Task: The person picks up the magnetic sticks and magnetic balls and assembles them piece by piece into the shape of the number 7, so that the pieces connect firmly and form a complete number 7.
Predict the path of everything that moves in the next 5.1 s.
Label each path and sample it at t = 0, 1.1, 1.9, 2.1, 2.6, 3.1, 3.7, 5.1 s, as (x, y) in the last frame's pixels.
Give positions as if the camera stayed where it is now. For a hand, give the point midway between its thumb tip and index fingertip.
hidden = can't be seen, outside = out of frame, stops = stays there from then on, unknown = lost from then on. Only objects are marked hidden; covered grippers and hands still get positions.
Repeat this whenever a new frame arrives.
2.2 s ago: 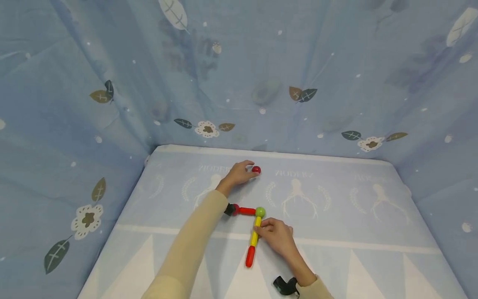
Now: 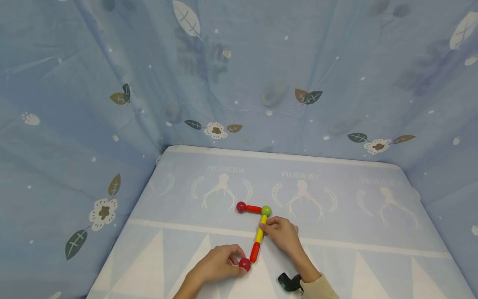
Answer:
red magnetic ball: (245, 264) (248, 267) (249, 268) (249, 268) (249, 268) (249, 268) (261, 249) (260, 233)
red, yellow and green magnetic stick-and-ball assembly: (263, 222) (263, 222) (263, 221) (264, 221) (263, 221) (264, 222) (270, 205) (272, 196)
left hand: (243, 268) (246, 271) (241, 245) (239, 218) (243, 204) (242, 207) (247, 194) (252, 184)
right hand: (261, 226) (261, 225) (261, 226) (261, 225) (261, 225) (262, 225) (268, 209) (270, 198)

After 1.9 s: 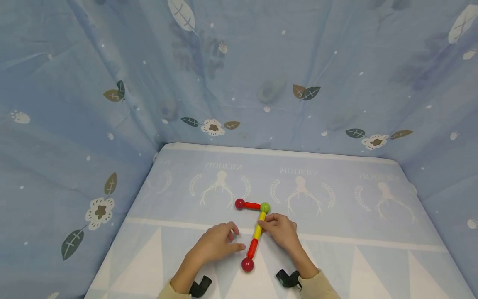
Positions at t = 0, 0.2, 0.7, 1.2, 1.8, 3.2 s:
red magnetic ball: (247, 265) (247, 265) (247, 265) (247, 265) (260, 246) (258, 230)
red, yellow and green magnetic stick-and-ball assembly: (261, 218) (262, 218) (262, 219) (262, 219) (268, 202) (270, 193)
left hand: (240, 242) (237, 216) (241, 201) (240, 204) (246, 191) (250, 181)
right hand: (259, 223) (259, 223) (259, 223) (260, 222) (266, 206) (269, 195)

